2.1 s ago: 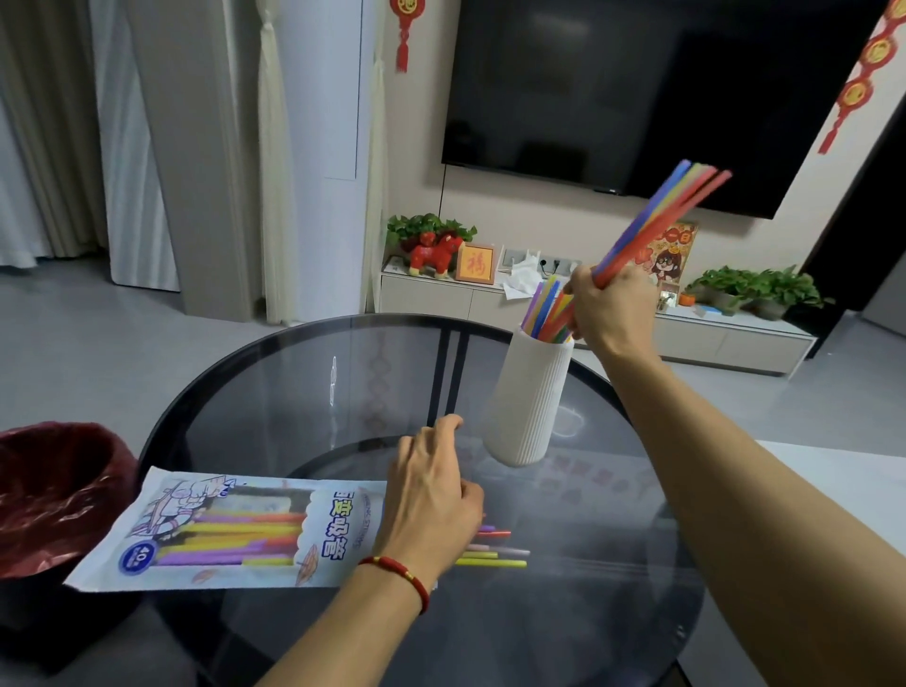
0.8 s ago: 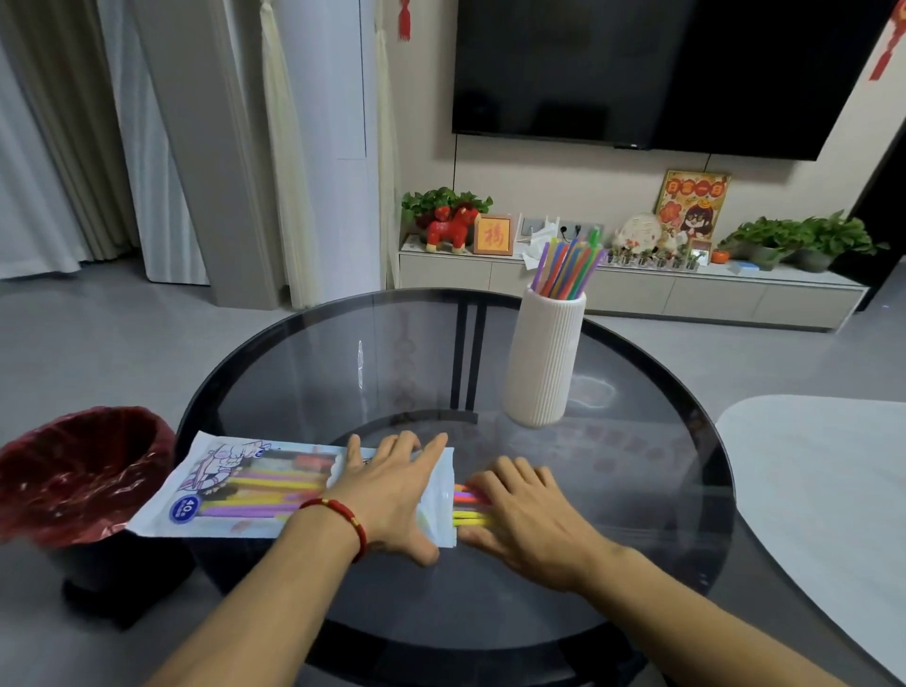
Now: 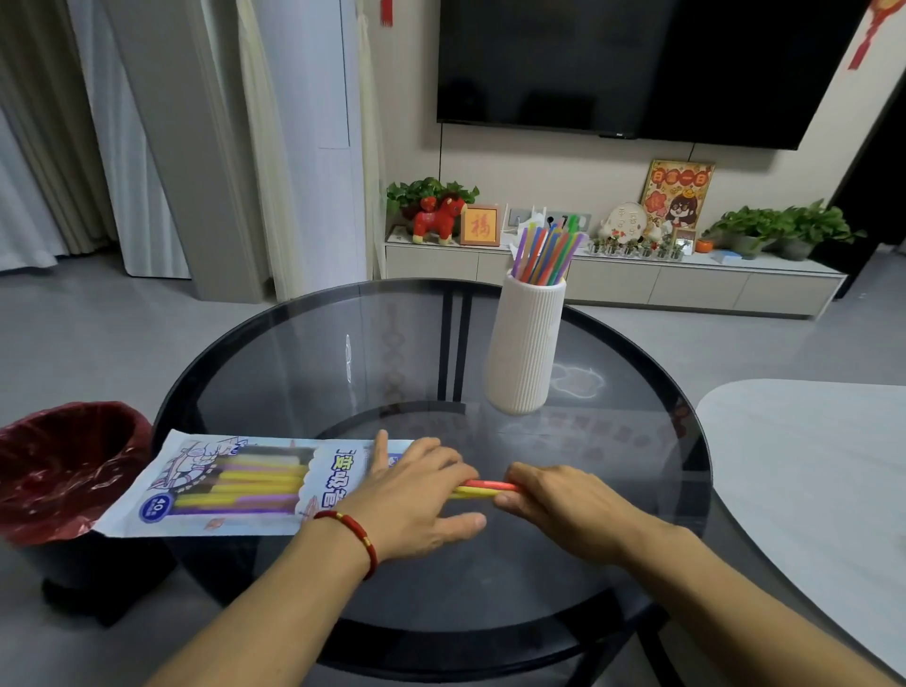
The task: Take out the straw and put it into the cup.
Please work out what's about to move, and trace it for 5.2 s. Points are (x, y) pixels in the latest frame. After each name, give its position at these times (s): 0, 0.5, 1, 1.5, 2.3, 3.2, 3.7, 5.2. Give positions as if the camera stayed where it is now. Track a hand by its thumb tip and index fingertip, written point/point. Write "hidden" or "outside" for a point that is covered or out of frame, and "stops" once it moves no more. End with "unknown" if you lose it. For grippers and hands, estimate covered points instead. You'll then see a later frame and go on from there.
light blue plastic straw wrapper: (276, 486) (274, 479) (274, 487) (258, 495) stops
bunch of purple, yellow and orange straws: (446, 490) (479, 452) (551, 433) (602, 393) (573, 316) (505, 384) (526, 378) (690, 193)
left hand: (484, 514)/(479, 474) (462, 456)/(454, 469) (467, 473)/(462, 477) (479, 464)/(469, 474) (511, 470)/(503, 429) (529, 375)/(531, 391) (539, 386)/(544, 380) (449, 415)/(454, 380)
right hand: (492, 495)/(515, 499) (611, 402)/(527, 434) (539, 404)/(517, 437) (559, 370)/(543, 406) (534, 336)/(538, 367) (488, 444)/(488, 437) (497, 373)/(518, 374) (655, 181)/(638, 212)

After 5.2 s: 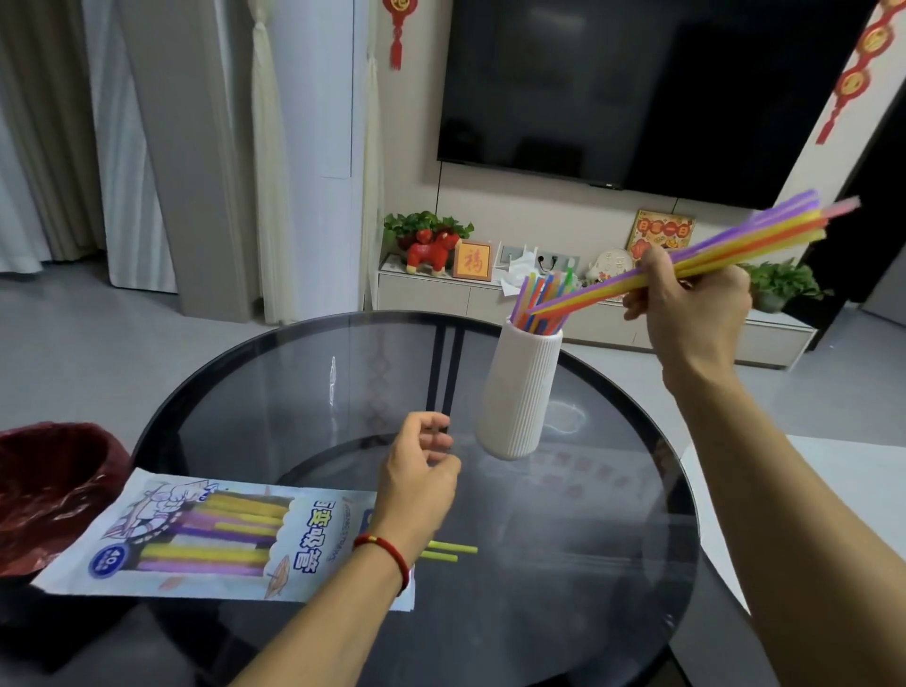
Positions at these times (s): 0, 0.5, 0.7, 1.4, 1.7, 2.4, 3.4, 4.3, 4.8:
light blue plastic straw wrapper: (241, 541) (241, 541) (241, 541) (241, 541) (247, 533) (295, 434) (276, 522) (257, 522) (257, 522)
bunch of purple, yellow and orange straws: (687, 263) (556, 283) (539, 315) (539, 315) (539, 315) hidden hidden hidden hidden
bunch of yellow straws: (255, 531) (255, 531) (255, 531) (255, 531) (255, 531) (327, 477) (537, 500) (574, 431) (638, 392)
left hand: (444, 460)/(451, 425) (439, 456)/(443, 423) (436, 453)/(439, 421) (439, 525)/(429, 443) (372, 608)/(404, 475) (380, 545)/(468, 449) (490, 545)/(480, 474) (482, 498)/(495, 448) (473, 472)/(476, 436)
right hand: (654, 249)/(637, 277) (535, 270)/(557, 282) (540, 256)/(595, 201) (558, 300)/(549, 291) (484, 508)/(475, 511) (445, 519)/(418, 555) (597, 475)/(587, 465) (541, 436)/(550, 468) (579, 388)/(562, 410)

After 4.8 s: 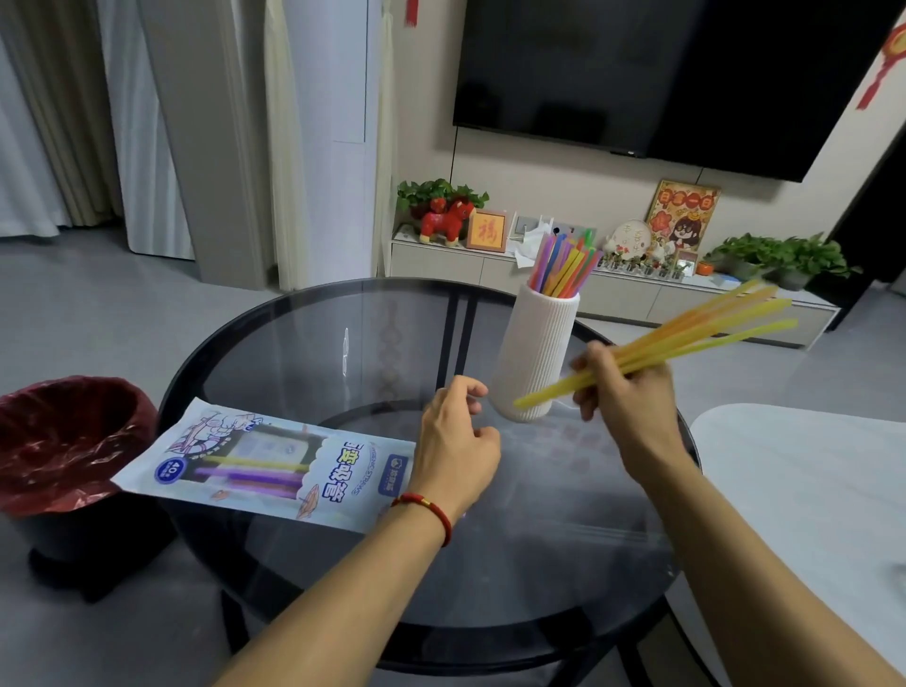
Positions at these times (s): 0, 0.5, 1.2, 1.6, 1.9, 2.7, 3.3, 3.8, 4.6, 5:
light blue plastic straw wrapper: (276, 466) (276, 466) (276, 466) (276, 466) (287, 466) (335, 373) (285, 409) (312, 447) (328, 471) (328, 471)
bunch of yellow straws: (651, 350) (661, 210) (553, 272) (553, 272) (553, 272) hidden hidden hidden hidden hidden
small bunch of purple and yellow straws: (290, 482) (290, 482) (290, 482) (290, 482) (290, 482) (352, 420) (420, 428) (569, 435) (553, 412) (609, 366)
left hand: (485, 427)/(489, 392) (476, 415)/(478, 379) (468, 411)/(467, 374) (459, 419)/(453, 375) (398, 499)/(422, 407) (416, 486)/(474, 404) (378, 481)/(435, 379) (381, 500)/(435, 401) (487, 406)/(467, 430) (468, 446)/(470, 400)
right hand: (592, 348)/(574, 370) (608, 231)/(591, 260) (570, 192)/(647, 140) (548, 244)/(556, 226) (558, 313)/(549, 301) (462, 467)/(433, 486) (496, 456)/(487, 457) (663, 459)/(647, 452) (628, 397)/(589, 401) (554, 372)/(554, 388)

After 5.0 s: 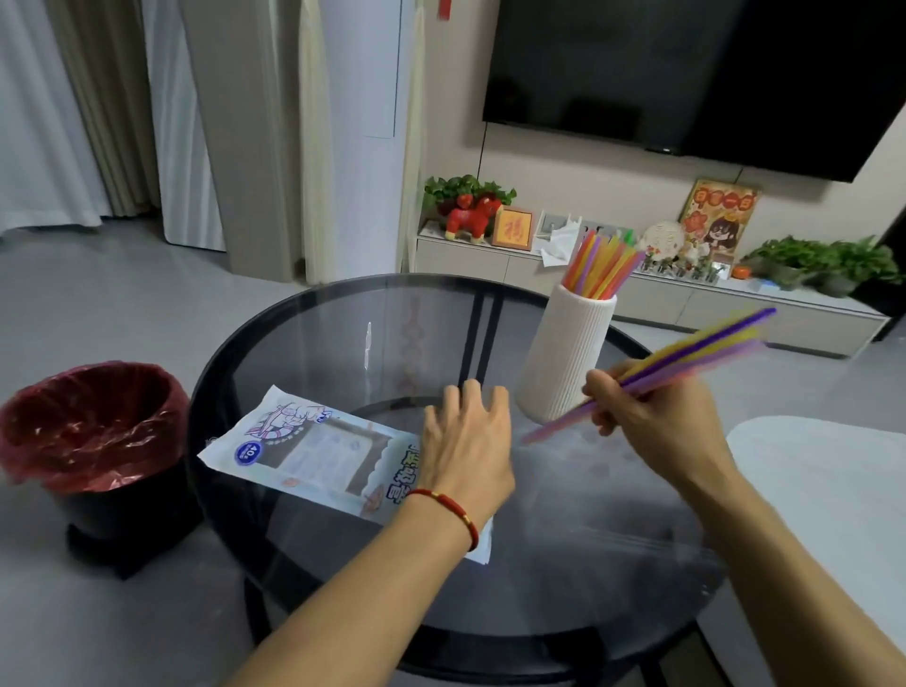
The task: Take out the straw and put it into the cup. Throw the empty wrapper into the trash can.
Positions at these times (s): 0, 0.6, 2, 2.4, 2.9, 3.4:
light blue plastic straw wrapper: (354, 467) (354, 467) (354, 467) (354, 467) (347, 461) (119, 436)
small bunch of purple and yellow straws: (651, 373) (756, 298) (577, 267) hidden hidden hidden
left hand: (495, 449)/(499, 401) (501, 410)/(505, 382) (498, 399)/(499, 363) (481, 412)/(481, 377) (410, 495)/(379, 468) (92, 491)/(120, 461)
right hand: (589, 376)/(589, 393) (669, 285)/(651, 300) (586, 229)/(607, 208) (570, 249)/(568, 224) (469, 454)/(461, 468) (203, 422)/(189, 453)

